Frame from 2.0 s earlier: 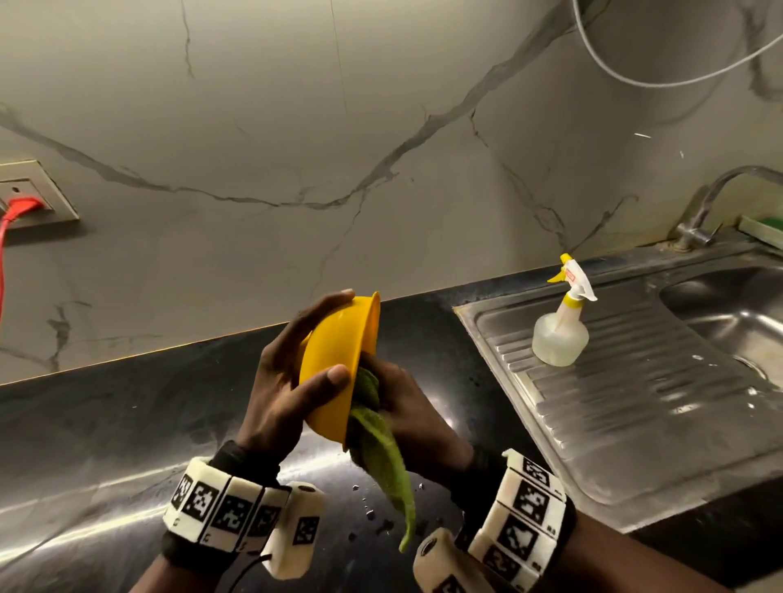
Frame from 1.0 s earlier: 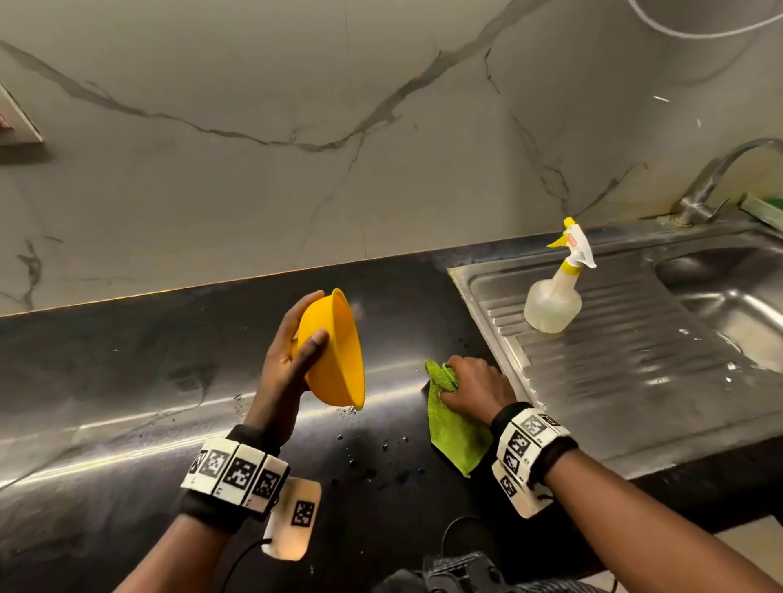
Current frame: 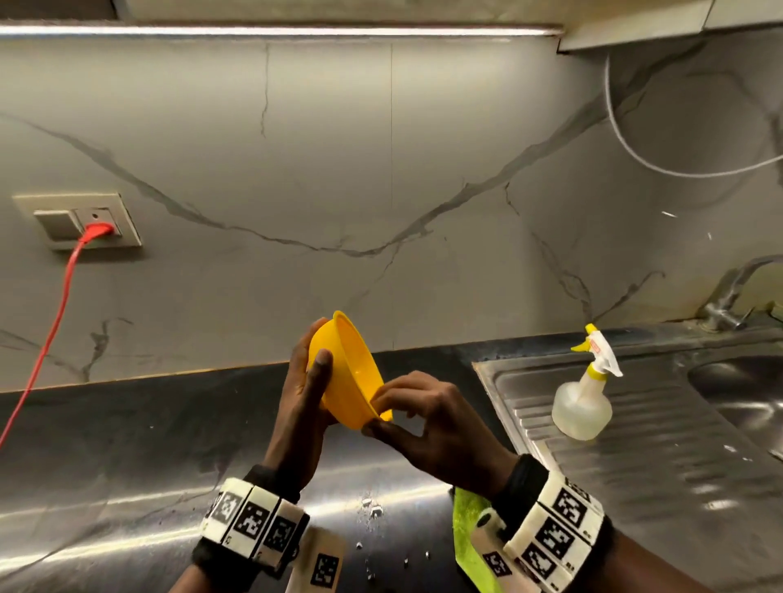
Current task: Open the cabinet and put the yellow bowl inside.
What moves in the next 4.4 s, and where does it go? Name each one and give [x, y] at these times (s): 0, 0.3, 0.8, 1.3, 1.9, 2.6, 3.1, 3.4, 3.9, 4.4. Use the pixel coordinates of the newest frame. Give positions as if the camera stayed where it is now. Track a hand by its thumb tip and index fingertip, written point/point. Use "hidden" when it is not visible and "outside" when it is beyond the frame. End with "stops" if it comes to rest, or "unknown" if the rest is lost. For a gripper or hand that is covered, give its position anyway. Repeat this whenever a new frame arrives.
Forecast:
yellow bowl: [347, 370] [329, 288] outside hidden outside outside outside outside stops
left hand: [326, 358]/[326, 318] [331, 322]/[286, 228] [348, 209]/[210, 13] outside outside outside outside outside outside outside
right hand: [365, 428]/[370, 413] [393, 328]/[385, 330] [441, 139]/[422, 133] [383, 25]/outside outside outside outside outside outside outside

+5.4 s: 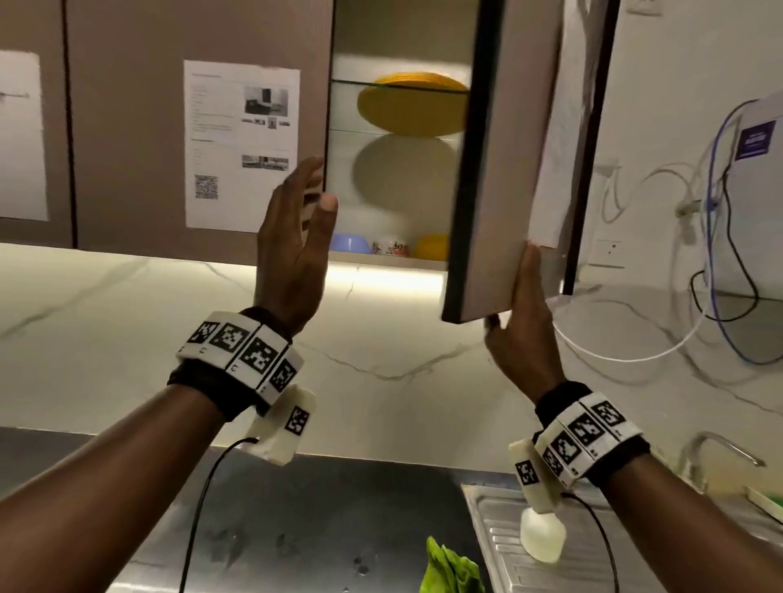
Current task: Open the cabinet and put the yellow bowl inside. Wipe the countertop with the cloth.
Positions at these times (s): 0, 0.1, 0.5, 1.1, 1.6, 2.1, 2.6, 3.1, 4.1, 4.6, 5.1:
green cloth: [450, 570] [450, 570] [450, 570] [450, 570] [450, 570] [450, 570] [443, 584] outside outside [299, 585] [380, 537]
brown cabinet door: [514, 153] [490, 150] [466, 149] [455, 156] [459, 181] hidden hidden hidden hidden hidden hidden
left hand: [324, 196]/[317, 162] [321, 168]/[315, 129] [347, 266]/[356, 214] [361, 292]/[350, 246] [369, 299]/[350, 252] [368, 432]/[362, 389] [350, 555]/[346, 510] [321, 563]/[317, 524] [274, 561]/[270, 534] outside/[287, 548] [234, 577]/[242, 521]
right hand: [486, 317]/[531, 248] [470, 319]/[496, 245] [415, 303]/[421, 233] [412, 297]/[406, 244] [410, 303]/[408, 255] [447, 460]/[455, 439] outside/[441, 551] outside outside outside [381, 540]/[384, 526]

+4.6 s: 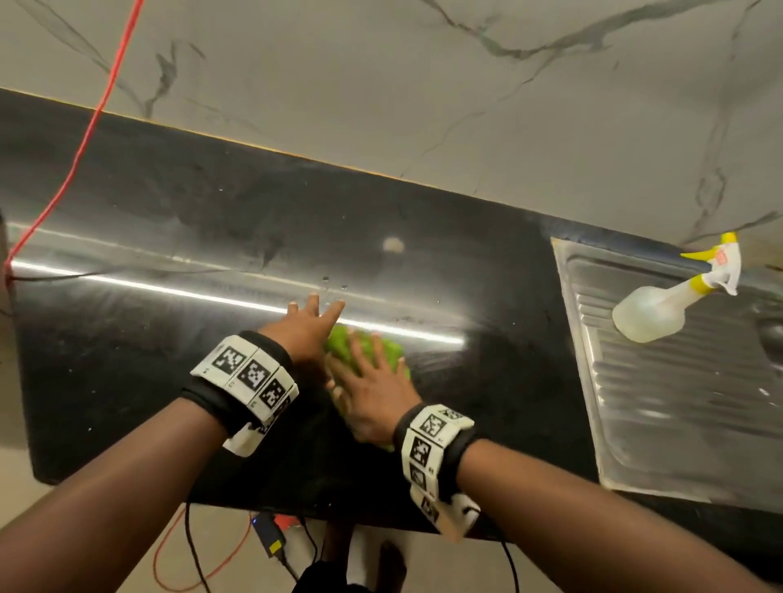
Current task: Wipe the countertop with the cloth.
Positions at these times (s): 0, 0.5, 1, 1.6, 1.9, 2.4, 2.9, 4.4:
green cloth: [363, 357] [457, 301] [408, 266] [480, 246] [373, 218] [538, 243] [554, 285] [520, 277]
left hand: [325, 384]/[339, 300] [276, 327]/[273, 258] [262, 264]/[276, 239] [319, 245]/[320, 210] [349, 213]/[351, 193] [366, 220]/[383, 199] [401, 235]/[415, 207] [331, 224]/[351, 209]
right hand: [340, 390]/[331, 350] [456, 300]/[458, 282] [411, 269]/[414, 259] [492, 247]/[493, 242] [354, 225]/[350, 222] [536, 259]/[527, 248] [546, 298]/[535, 284] [513, 284]/[509, 267]

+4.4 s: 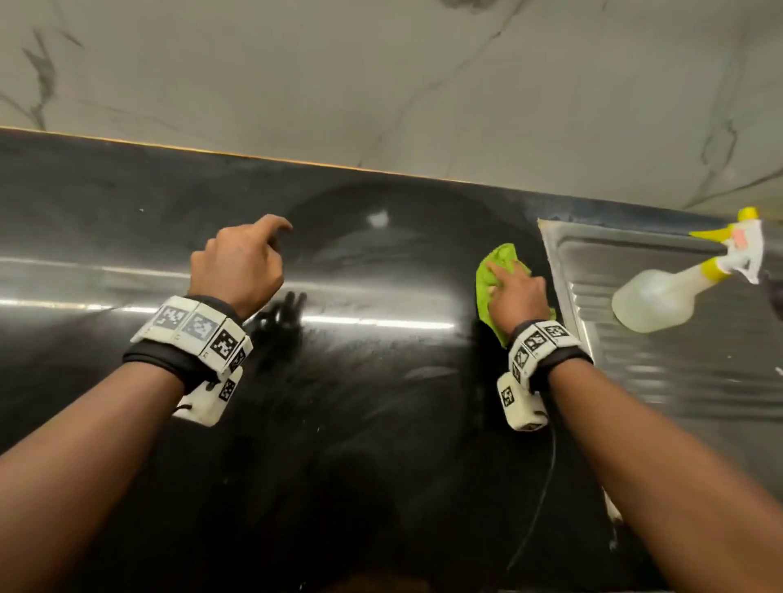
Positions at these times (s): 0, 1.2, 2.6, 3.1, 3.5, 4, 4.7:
green cloth: [502, 287] [533, 487] [361, 299] [237, 466] [374, 365] [580, 463] [640, 441]
left hand: [265, 253]/[289, 230] [344, 378]/[334, 371] [209, 271]/[218, 295] [142, 257]/[161, 279] [252, 294]/[249, 314] [409, 342]/[391, 339] [429, 332]/[414, 303]
right hand: [497, 285]/[491, 265] [519, 503]/[496, 471] [350, 298]/[330, 277] [219, 525]/[174, 516] [361, 385]/[339, 356] [567, 472]/[548, 435] [652, 400]/[648, 375]

